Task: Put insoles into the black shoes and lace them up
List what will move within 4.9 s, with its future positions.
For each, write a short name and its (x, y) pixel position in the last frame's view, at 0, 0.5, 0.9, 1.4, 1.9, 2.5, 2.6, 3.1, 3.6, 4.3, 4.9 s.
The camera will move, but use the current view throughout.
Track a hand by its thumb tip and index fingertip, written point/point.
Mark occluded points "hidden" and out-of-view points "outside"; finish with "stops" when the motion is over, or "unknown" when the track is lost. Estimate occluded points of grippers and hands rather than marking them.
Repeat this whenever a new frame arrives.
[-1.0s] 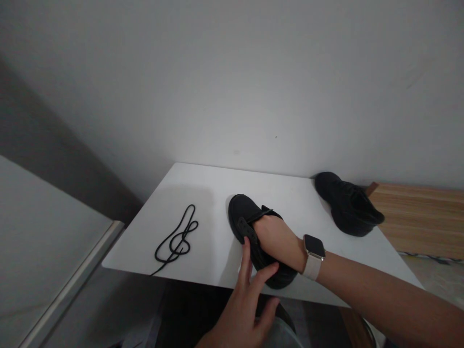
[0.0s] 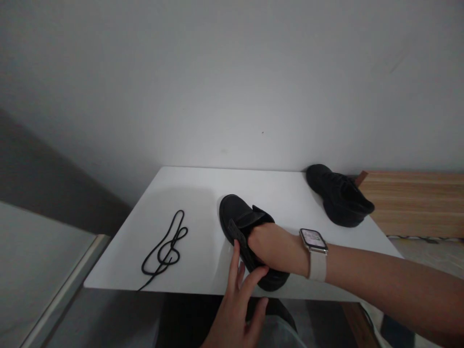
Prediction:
black shoelace: (166, 250) (166, 250) (166, 250) (166, 250) (166, 250) (166, 250) (166, 250) (166, 250) (166, 250) (169, 245) (183, 269)
left hand: (254, 296)/(265, 269) (245, 276)/(260, 266) (238, 262)/(249, 252) (229, 270)/(247, 254) (230, 270)/(247, 253) (234, 269)/(248, 253) (236, 269)/(248, 253) (234, 266)/(246, 253) (242, 268)/(237, 234) (169, 262)/(168, 252) (177, 288)/(178, 293)
right hand: (255, 245)/(258, 252) (250, 244)/(251, 246) (247, 241)/(248, 240) (249, 239)/(248, 241) (246, 242)/(241, 242) (272, 264)/(270, 271) (270, 264)/(266, 268) (259, 238)/(247, 217) (264, 235)/(261, 209) (261, 232)/(254, 213) (216, 285)/(192, 269)

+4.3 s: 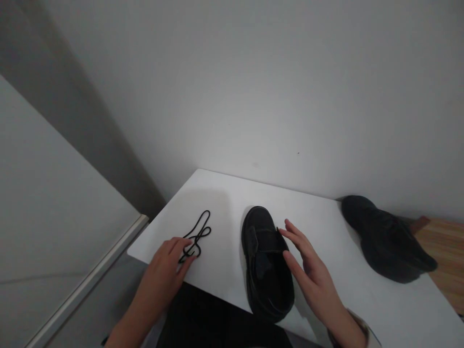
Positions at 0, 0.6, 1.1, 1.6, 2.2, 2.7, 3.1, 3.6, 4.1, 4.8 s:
black shoelace: (194, 240) (205, 266) (290, 321) (245, 228) (255, 222) (257, 222) (258, 223) (259, 223) (260, 223) (256, 225)
left hand: (194, 254)/(194, 245) (202, 280)/(201, 284) (179, 262)/(187, 259) unknown
right hand: (286, 252)/(281, 231) (241, 288)/(224, 264) (313, 235)/(301, 251) (391, 202)/(389, 195) (295, 221)/(291, 219) (284, 228)/(283, 229) (281, 229)/(280, 230) (281, 229)/(279, 230) (282, 230)/(278, 225) (280, 228)/(275, 231)

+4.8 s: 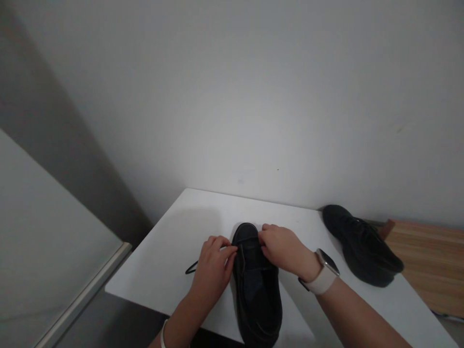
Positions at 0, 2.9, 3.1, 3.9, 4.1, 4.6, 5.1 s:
black shoelace: (244, 243) hidden hidden (272, 249) (264, 252) (263, 250) (261, 249)

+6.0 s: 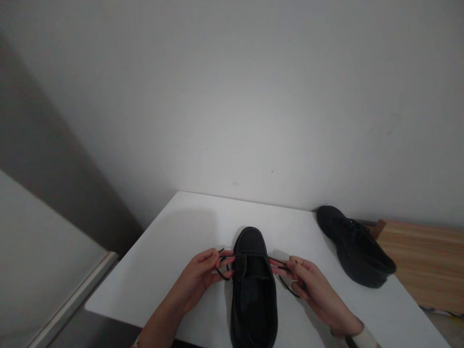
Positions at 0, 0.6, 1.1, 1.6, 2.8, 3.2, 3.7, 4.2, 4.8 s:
black shoelace: (253, 256) (252, 253) (256, 253) (256, 254) (256, 254) (257, 254) (259, 254) (216, 264) (214, 264)
left hand: (221, 254)/(221, 263) (210, 239)/(215, 240) (229, 257)/(231, 262) (233, 257)/(236, 260) (235, 260)/(242, 261) (236, 260)/(242, 262) (244, 262)/(247, 258) (246, 264)/(251, 264) (248, 254)/(253, 258)
right hand: (283, 257)/(288, 274) (300, 252)/(301, 255) (276, 260)/(280, 262) (280, 266)/(280, 265) (276, 262)/(274, 263) (274, 262)/(271, 265) (272, 259)/(268, 262) (268, 262)/(260, 262) (265, 257)/(258, 259)

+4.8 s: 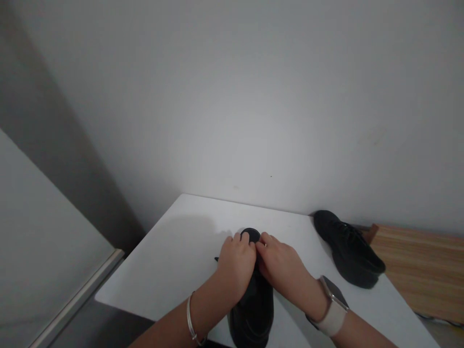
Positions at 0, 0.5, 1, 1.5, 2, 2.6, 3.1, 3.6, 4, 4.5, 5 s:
black shoelace: (217, 259) (257, 253) (257, 253) (256, 253) (261, 260) (257, 260) (257, 251) (250, 250) (248, 250) (248, 252) (250, 254)
left hand: (248, 251)/(253, 255) (205, 212)/(207, 213) (244, 267)/(237, 279) (248, 266)/(244, 287) (254, 274)/(252, 293) (247, 254)/(250, 277) (258, 254)/(260, 275) (215, 223)/(219, 215) (196, 226)/(198, 218) (197, 233)/(198, 231) (226, 260)/(225, 262)
right hand: (263, 254)/(257, 256) (344, 211)/(345, 215) (266, 269)/(270, 277) (270, 278)/(283, 305) (273, 302)/(293, 312) (266, 262)/(269, 280) (252, 249)/(249, 250) (285, 218)/(279, 224) (316, 223)/(312, 222) (298, 240)/(290, 236) (275, 259)/(274, 260)

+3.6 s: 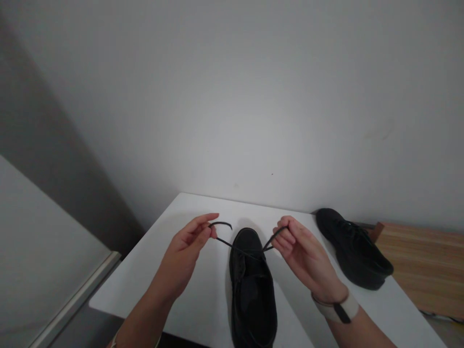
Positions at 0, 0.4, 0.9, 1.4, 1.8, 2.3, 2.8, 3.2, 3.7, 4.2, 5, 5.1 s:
left hand: (213, 226)/(217, 217) (192, 229)/(195, 220) (194, 237)/(195, 233) (225, 264)/(224, 265) (233, 261)/(232, 264) (232, 263)/(230, 266) (228, 266)/(232, 268) (224, 269)/(229, 270) (225, 271)/(230, 272) (226, 272)/(232, 273) (229, 268)/(235, 269) (232, 269)/(237, 270)
right hand: (289, 220)/(282, 227) (321, 225)/(318, 223) (302, 243)/(293, 238) (278, 262)/(276, 263) (272, 264)/(270, 266) (271, 265)/(269, 266) (273, 265)/(270, 266) (274, 264)/(271, 265) (273, 263)/(271, 266) (272, 263)/(271, 266) (272, 265)/(270, 269) (272, 265)/(270, 270)

